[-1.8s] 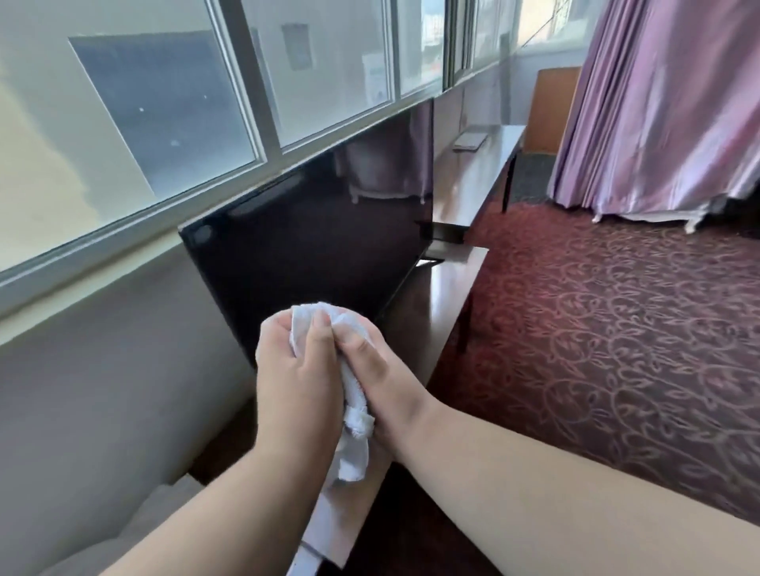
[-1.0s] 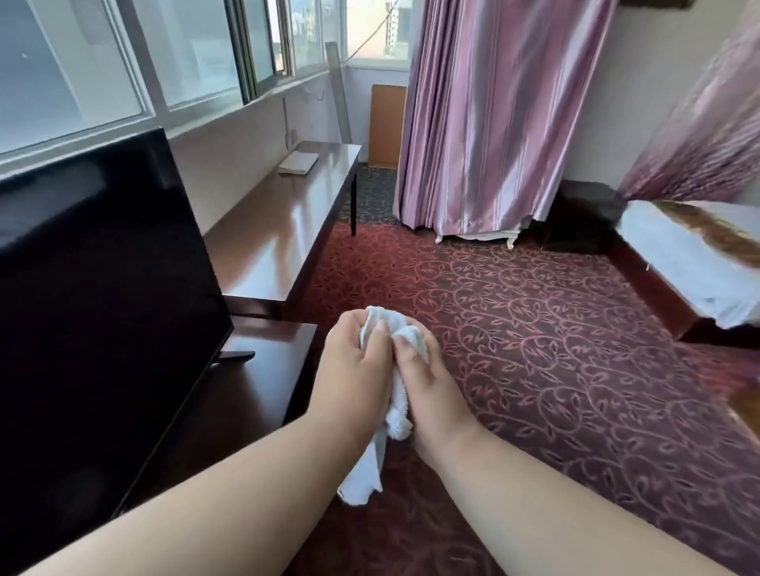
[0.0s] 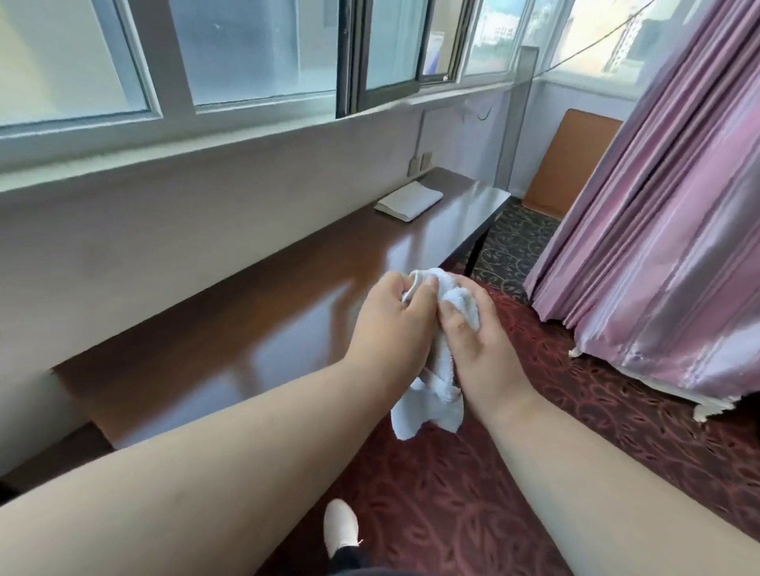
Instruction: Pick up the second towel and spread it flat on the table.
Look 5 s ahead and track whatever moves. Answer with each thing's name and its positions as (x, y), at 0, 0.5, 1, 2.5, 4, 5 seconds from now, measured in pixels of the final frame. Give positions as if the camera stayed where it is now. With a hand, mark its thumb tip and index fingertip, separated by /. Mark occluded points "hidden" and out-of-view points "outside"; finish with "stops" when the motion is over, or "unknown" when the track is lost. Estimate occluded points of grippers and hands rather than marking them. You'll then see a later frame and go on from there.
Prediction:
white towel: (436, 356) (361, 150) (312, 250) (294, 282) (336, 266) (315, 267)
left hand: (430, 275)/(421, 305) (347, 109)/(345, 129) (289, 242)/(292, 248) (230, 293)/(228, 288) (323, 243)/(323, 237) (347, 260)/(334, 259)
right hand: (441, 301)/(441, 272) (357, 117)/(356, 116) (309, 251)/(309, 261) (321, 262)/(317, 264) (371, 269)/(373, 266) (353, 229)/(354, 235)

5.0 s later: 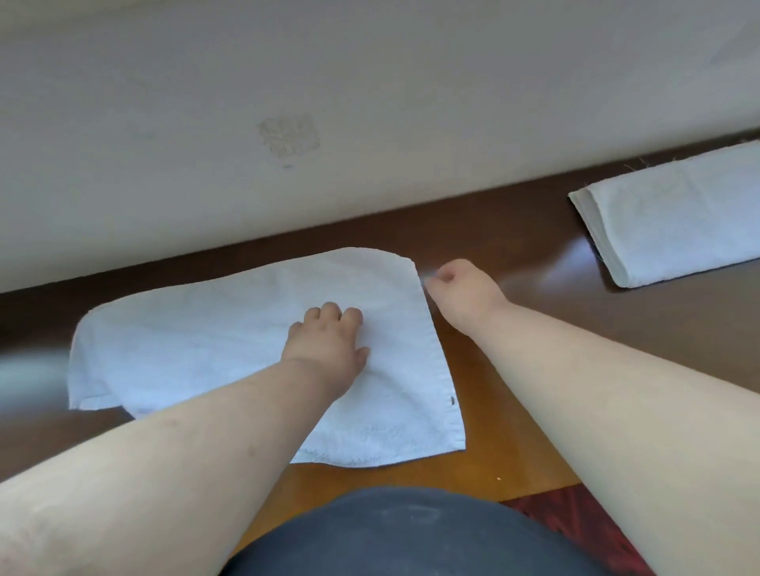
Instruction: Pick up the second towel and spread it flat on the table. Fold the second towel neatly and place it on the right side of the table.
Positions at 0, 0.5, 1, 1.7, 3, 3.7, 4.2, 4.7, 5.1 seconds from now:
white towel: (271, 344) (290, 353) (277, 364) (210, 366) (167, 382) (172, 388) (201, 380) (331, 382) (307, 375)
left hand: (366, 341)/(354, 313) (360, 383)/(369, 333) (236, 387)/(248, 358) (80, 376)/(74, 377) (20, 372)/(13, 339) (60, 402)/(67, 355) (200, 370)/(201, 327) (375, 274)/(366, 273) (390, 240)/(405, 241)
right hand: (429, 276)/(435, 278) (406, 226)/(408, 197) (315, 333)/(323, 317) (115, 424)/(139, 377) (47, 532)/(59, 490) (70, 474)/(78, 426) (347, 443)/(372, 396) (430, 419)/(450, 405) (456, 418)/(458, 428)

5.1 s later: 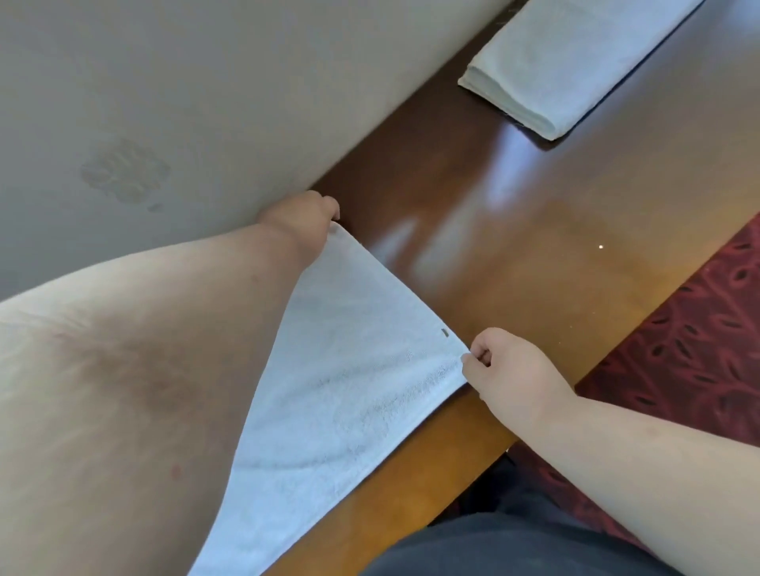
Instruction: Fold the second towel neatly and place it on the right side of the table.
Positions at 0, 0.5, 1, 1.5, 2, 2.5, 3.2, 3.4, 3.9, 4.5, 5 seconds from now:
white towel: (303, 398) (341, 398) (262, 463) (125, 530) (156, 511) (165, 504) (214, 499) (211, 485) (214, 481) (264, 429) (275, 423)
left hand: (314, 225)/(331, 218) (365, 182)/(363, 185) (191, 260)/(199, 245) (1, 424)/(10, 396) outside (48, 499)/(27, 460) (230, 388)/(203, 339) (250, 365)/(232, 328) (148, 464)/(111, 462) (254, 367)/(227, 330) (256, 465)/(217, 434)
right hand: (467, 355)/(473, 363) (516, 328)/(509, 324) (335, 522)/(314, 516) outside unknown

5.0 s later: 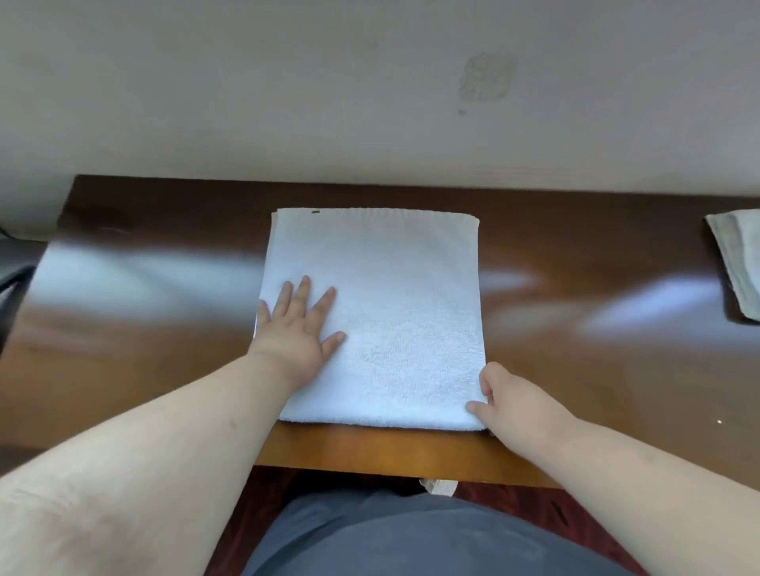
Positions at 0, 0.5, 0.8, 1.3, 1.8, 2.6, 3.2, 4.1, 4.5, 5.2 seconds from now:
white towel: (378, 315) (376, 309) (378, 323) (362, 335) (375, 308) (373, 314) (417, 310) outside outside outside
left hand: (339, 329)/(328, 286) (273, 425)/(267, 396) (242, 415)/(247, 403) (208, 362)/(207, 370) (260, 244)/(254, 236) (279, 298)/(262, 307) (310, 257)/(311, 230) outside outside (748, 263)/(737, 238)
right hand: (471, 403)/(489, 398) (471, 436)/(466, 403) (481, 451)/(466, 433) (480, 408)/(480, 415) (479, 266)/(483, 273) (452, 301)/(481, 308) (522, 326)/(525, 299) outside outside outside

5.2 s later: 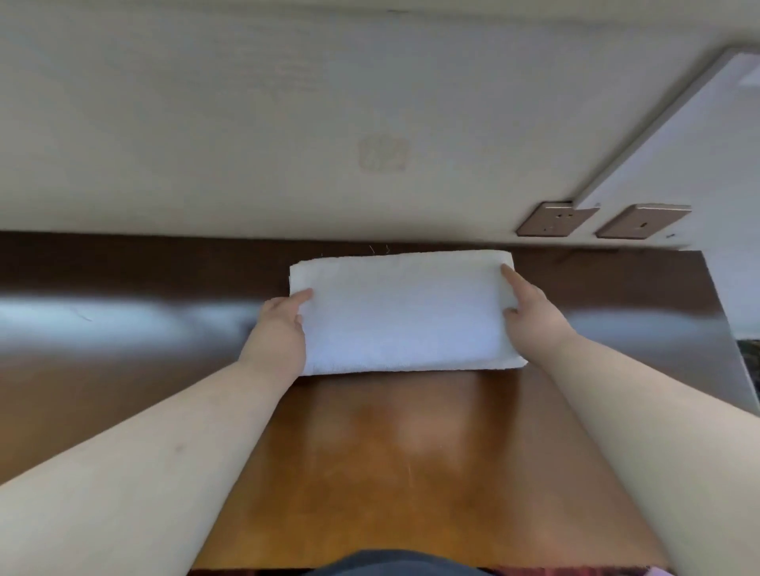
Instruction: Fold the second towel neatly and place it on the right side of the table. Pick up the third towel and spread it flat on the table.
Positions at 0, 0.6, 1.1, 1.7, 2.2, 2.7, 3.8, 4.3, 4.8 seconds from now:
white towel: (406, 312) (421, 311) (407, 316) stops
left hand: (293, 312)/(303, 285) (315, 305)/(305, 279) (389, 333)/(397, 292) (258, 323)/(241, 280) unknown
right hand: (515, 309)/(504, 266) (536, 328)/(528, 287) (449, 319)/(475, 280) (318, 302)/(324, 245) unknown

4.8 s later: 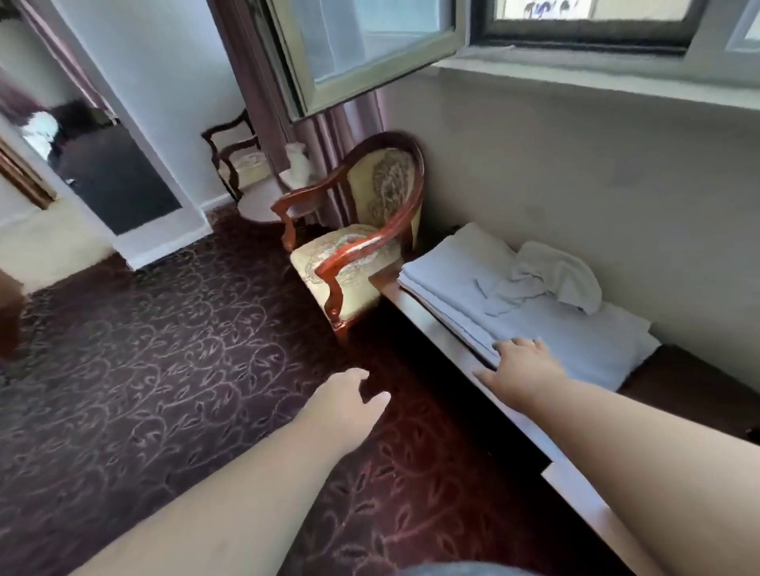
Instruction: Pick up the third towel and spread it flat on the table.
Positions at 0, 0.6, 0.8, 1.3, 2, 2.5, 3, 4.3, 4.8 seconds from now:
white towel: (544, 279) (544, 279) (544, 279) (540, 286) (599, 187) outside hidden hidden hidden
left hand: (388, 390)/(366, 370) (479, 288)/(476, 273) (495, 284)/(490, 263) (531, 285)/(535, 276) (570, 207)/(572, 205) (701, 419)/(738, 423) unknown
right hand: (472, 365)/(494, 348) (526, 289)/(548, 287) (511, 291)/(536, 289) (549, 296)/(567, 295) (600, 193)/(616, 193) outside unknown

